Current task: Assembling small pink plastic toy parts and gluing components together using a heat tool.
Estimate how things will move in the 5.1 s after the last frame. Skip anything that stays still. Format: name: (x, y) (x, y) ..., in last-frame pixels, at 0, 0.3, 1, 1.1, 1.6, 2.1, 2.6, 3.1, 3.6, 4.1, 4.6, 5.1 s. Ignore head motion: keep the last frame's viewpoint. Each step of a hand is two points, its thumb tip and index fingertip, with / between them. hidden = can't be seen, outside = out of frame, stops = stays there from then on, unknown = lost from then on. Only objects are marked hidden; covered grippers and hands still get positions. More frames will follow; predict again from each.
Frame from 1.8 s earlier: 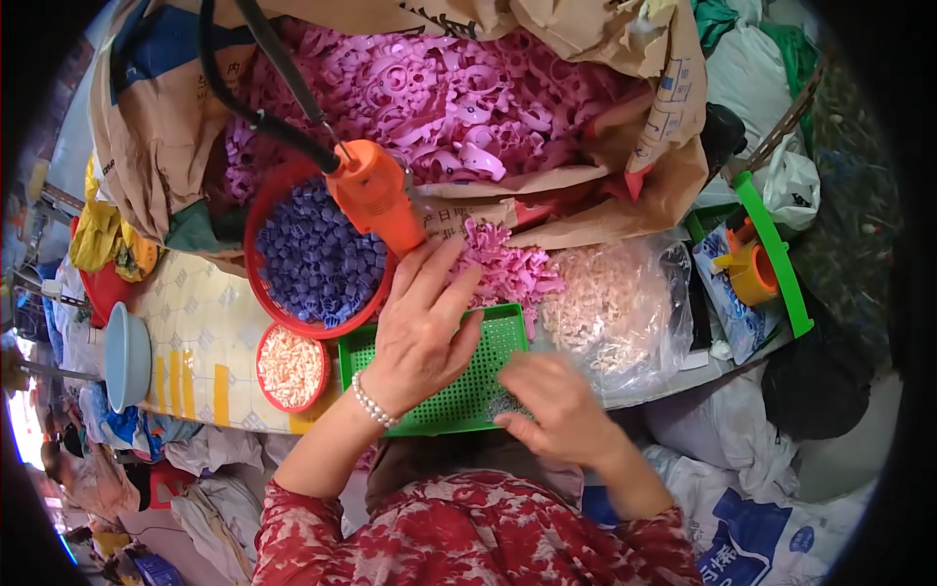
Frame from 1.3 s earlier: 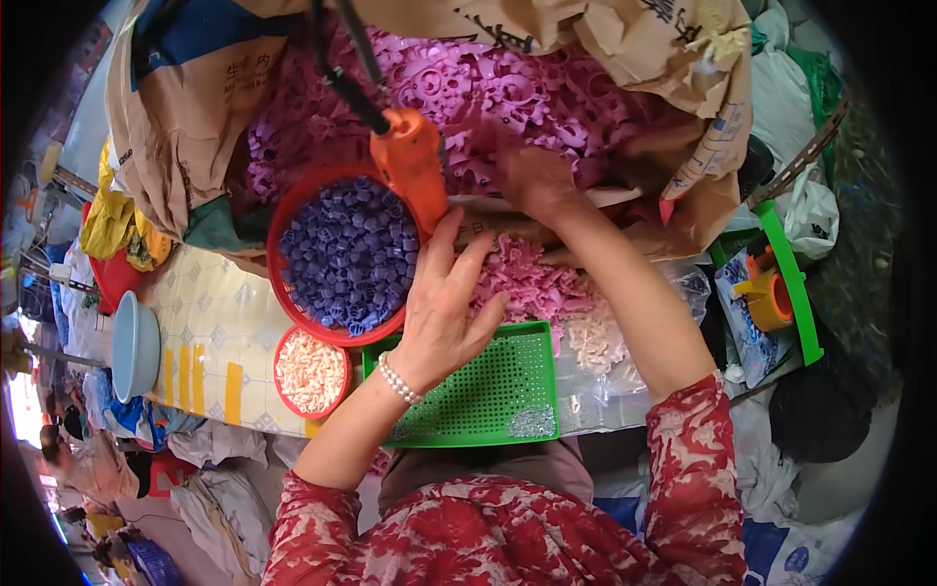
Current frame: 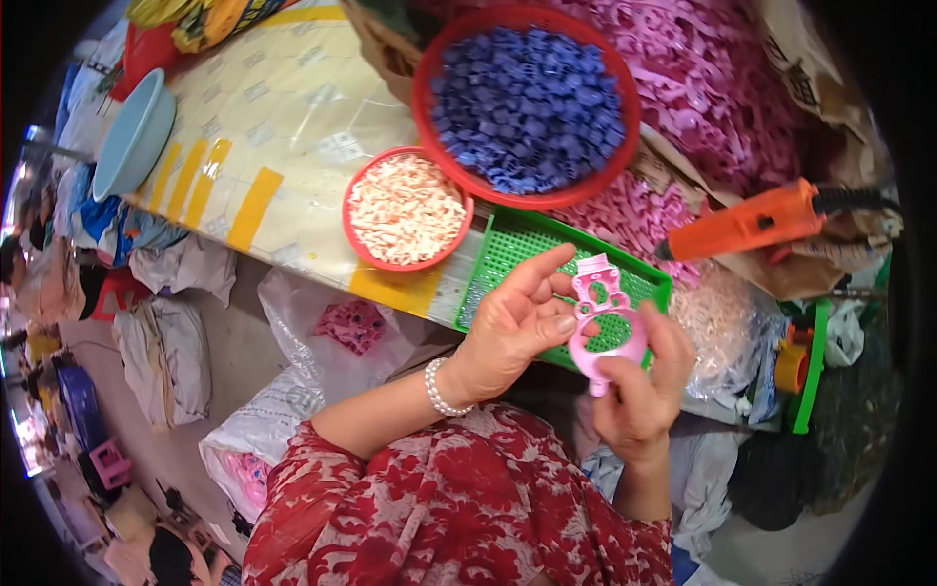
pink plastic toy shell: (605, 322) (587, 287) (511, 298) (508, 303) (520, 291) (517, 283) (512, 279) (514, 276) (493, 319) (431, 338) (441, 333) (444, 313)
small blue plastic insert: hidden hidden hidden hidden hidden (508, 309) (498, 308) (487, 328) (475, 348) (417, 366) (428, 361) (436, 343)
small cream plastic piece: hidden hidden hidden hidden hidden hidden hidden hidden hidden hidden (440, 201) (466, 274)
left hand: (571, 314)/(575, 252) (533, 274)/(553, 239) (485, 256)/(544, 259) (481, 263)/(541, 268) (489, 253)/(544, 255) (487, 239)/(537, 239) (487, 239)/(534, 237) (485, 232)/(532, 235) (450, 270)/(519, 278) (396, 305)/(453, 299) (403, 298)/(464, 293) (405, 278)/(465, 276)
right hand: (602, 369)/(604, 355) (575, 338)/(585, 325) (585, 265)/(574, 236) (581, 222)/(575, 196) (529, 169)/(520, 151) (538, 319)/(521, 296) (526, 306)/(524, 249) (518, 294)/(525, 203) (515, 221)/(508, 189) (430, 224)/(418, 215) (453, 216)/(441, 204) (486, 283)/(486, 272)

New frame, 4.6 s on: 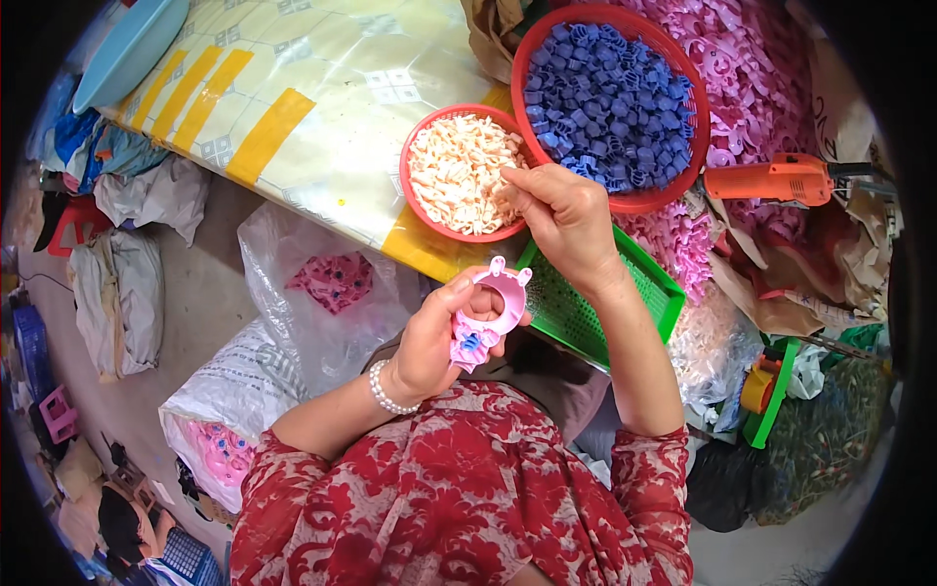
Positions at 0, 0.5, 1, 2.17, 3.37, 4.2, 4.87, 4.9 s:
pink plastic toy shell: (488, 314) (501, 294) (529, 307) (538, 318) (541, 320) (539, 330) (547, 334) (548, 334)
small blue plastic insert: (470, 341) (488, 325) (517, 335) hidden hidden (526, 357) (533, 360) (534, 360)
small cream plastic piece: (507, 174) (543, 261) (532, 336) (525, 337) hidden (552, 348) (547, 358) (547, 357)
left hand: (456, 271)/(513, 275) (467, 251)/(527, 260) (497, 256)/(557, 269) (493, 272)/(553, 289) (516, 283)/(548, 285) (513, 278)/(558, 289) (536, 306)/(556, 289) (542, 312)/(558, 290)
right hand: (517, 193)/(507, 178) (561, 274)/(565, 263) (548, 354)/(550, 336) (541, 352)/(542, 339) (539, 352)/(543, 344) (562, 355)/(570, 351) (557, 357)/(567, 363) (558, 357)/(567, 365)

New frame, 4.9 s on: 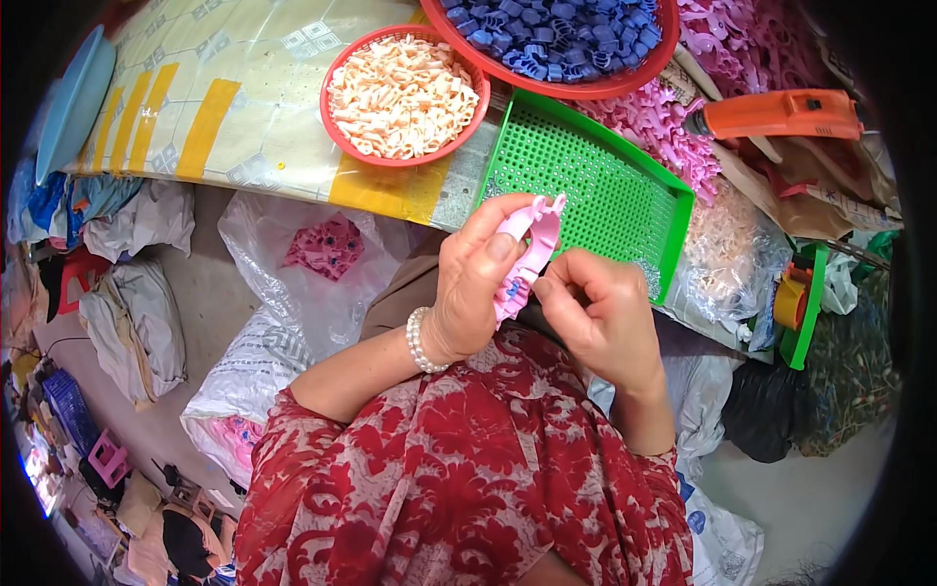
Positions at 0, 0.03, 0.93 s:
left hand: (497, 223)/(531, 202) (506, 228)/(533, 202) (483, 195)/(525, 230)
right hand: (545, 281)/(559, 287) (546, 281)/(559, 290) (542, 294)/(541, 272)

